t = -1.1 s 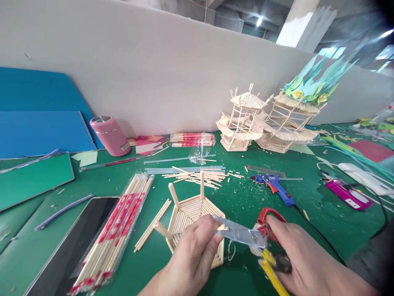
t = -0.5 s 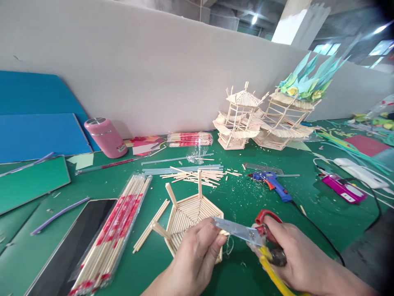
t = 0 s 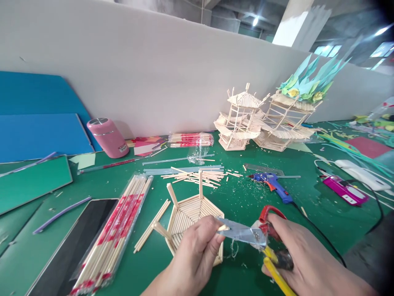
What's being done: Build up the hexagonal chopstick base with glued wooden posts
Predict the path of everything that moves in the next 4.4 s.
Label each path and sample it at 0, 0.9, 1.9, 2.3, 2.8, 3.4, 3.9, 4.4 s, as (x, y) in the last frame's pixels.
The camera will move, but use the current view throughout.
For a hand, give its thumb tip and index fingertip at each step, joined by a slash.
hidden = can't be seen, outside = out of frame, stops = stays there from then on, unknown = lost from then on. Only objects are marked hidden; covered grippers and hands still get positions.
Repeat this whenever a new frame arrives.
red and yellow handled scissors: (263, 243) (268, 211) (274, 214) stops
short bundle of wooden sticks: (222, 229) (211, 215) (212, 223) (216, 211) (227, 202) (227, 212) (228, 225) (235, 219)
left hand: (221, 235)/(228, 245) (214, 215)/(221, 234) (212, 200)/(219, 204) (210, 198)/(220, 197) (233, 235)/(231, 229) (238, 244)/(240, 232) (242, 263)/(242, 252) (231, 251)/(227, 246)
right hand: (264, 256)/(267, 238) (270, 217)/(270, 207) (218, 219)/(216, 221) (213, 218)/(215, 225) (222, 194)/(228, 206) (221, 204)/(228, 219) (222, 223)/(225, 232) (229, 231)/(233, 234)

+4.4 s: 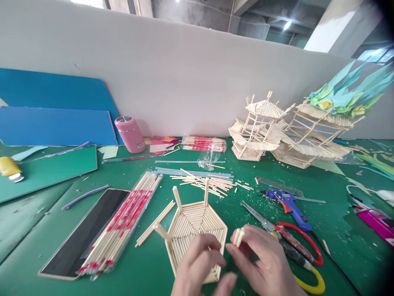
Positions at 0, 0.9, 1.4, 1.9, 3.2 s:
short bundle of wooden sticks: (238, 238) (261, 210) (237, 220) (237, 219) (232, 261)
left hand: (228, 273)/(226, 266) (232, 231)/(231, 215) (245, 244)/(245, 222) (247, 245)/(247, 235) outside/(231, 288)
right hand: (230, 248)/(234, 253) (258, 200)/(256, 210) (238, 206)/(234, 226) (240, 210)/(235, 226) (223, 275)/(221, 275)

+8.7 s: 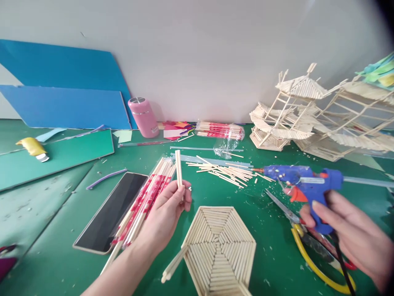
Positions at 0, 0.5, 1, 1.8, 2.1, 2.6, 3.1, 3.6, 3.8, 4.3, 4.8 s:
short bundle of wooden sticks: (179, 174) (192, 184) (191, 183) (191, 184) (187, 186) (125, 199) (130, 295) (162, 276) (165, 261) (171, 230) (183, 266)
hexagonal chopstick base with posts: (218, 245) (218, 245) (218, 245) (218, 245) (218, 245) (218, 245) (218, 245) (221, 248) (222, 239) (226, 217) (220, 216)
blue hot glue gun: (305, 185) (276, 217) (265, 218) (247, 219) (261, 210) (292, 205) (280, 207) stops
left hand: (186, 187)/(191, 187) (193, 193)/(200, 197) (191, 196)/(199, 195) (193, 197)/(200, 198) (194, 198)/(198, 201) (146, 207)/(148, 212) outside/(159, 281) (174, 288)/(183, 263) (182, 276)/(185, 279) (193, 246)/(194, 245) (205, 275)/(206, 267)
right hand: (313, 203)/(308, 204) (279, 235)/(277, 235) unknown

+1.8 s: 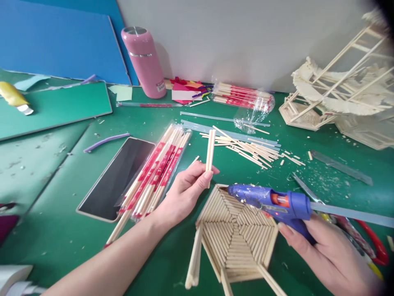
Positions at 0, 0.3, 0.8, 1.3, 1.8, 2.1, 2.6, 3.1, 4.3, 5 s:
short bundle of wooden sticks: (210, 158) (205, 160) (122, 170) (139, 283) (174, 253) (179, 243) (191, 216) (204, 255) (211, 261) (217, 268)
hexagonal chopstick base with posts: (235, 225) (235, 225) (235, 225) (235, 225) (237, 228) (237, 218) (248, 199) (237, 195) (235, 195) (234, 192)
blue hot glue gun: (277, 206) (298, 198) (330, 195) (308, 193) stops
left hand: (212, 174)/(220, 176) (214, 175)/(217, 179) (154, 183)/(158, 190) outside/(174, 267) (189, 267)/(200, 244) (199, 257)/(201, 259) (225, 242)/(218, 233) (234, 272)/(230, 255) (223, 250)/(223, 237) (225, 242)/(228, 235)
right hand: (283, 232)/(272, 206) (303, 224)/(297, 225) (329, 212)/(319, 202) (307, 205)/(306, 197) outside/(291, 266) (270, 295)/(261, 270) (330, 246)/(294, 215) (285, 214)/(277, 196) (293, 231)/(287, 215) (272, 254)/(260, 246)

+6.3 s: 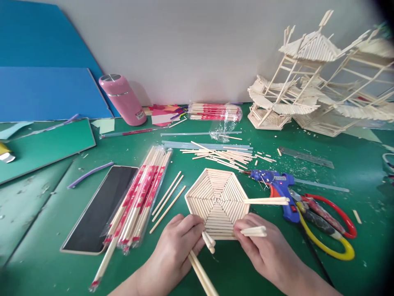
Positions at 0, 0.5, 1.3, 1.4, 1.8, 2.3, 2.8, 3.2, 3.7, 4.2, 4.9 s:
short bundle of wooden sticks: (203, 274) (205, 276) (202, 273) (200, 277) (200, 265) (193, 255) (196, 255) (195, 255) (194, 257) (194, 257) (197, 259)
hexagonal chopstick base with posts: (217, 201) (217, 201) (218, 207) (218, 208) (220, 208) (220, 204) (219, 205) stops
left hand: (205, 238)/(211, 234) (205, 235)/(209, 236) (209, 246)/(210, 237) (208, 248)/(210, 234) (209, 240)/(212, 240) (207, 234)/(211, 234) (208, 233)/(207, 243) (209, 233)/(209, 242) (208, 233)/(212, 236) (210, 234)/(211, 241) (211, 237)/(213, 242)
right hand: (239, 234)/(235, 238) (238, 230)/(231, 233) (242, 240)/(237, 238) (244, 242)/(239, 231) (245, 234)/(244, 243) (244, 231)/(241, 238) (242, 229)/(241, 237) (243, 228)/(241, 236) (245, 229)/(243, 237) (245, 230)/(241, 237) (244, 235)/(239, 240)

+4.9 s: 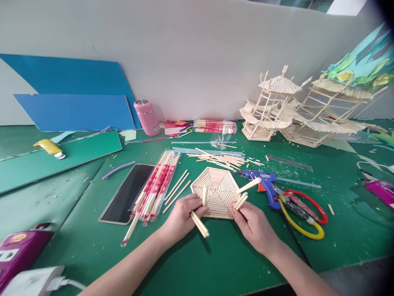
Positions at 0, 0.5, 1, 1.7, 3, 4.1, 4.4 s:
right hand: (234, 211)/(231, 216) (233, 208)/(230, 215) (235, 227)/(233, 221) (209, 214)/(204, 201) (240, 229)/(233, 221) (246, 234)/(241, 226) (271, 195)/(277, 186)

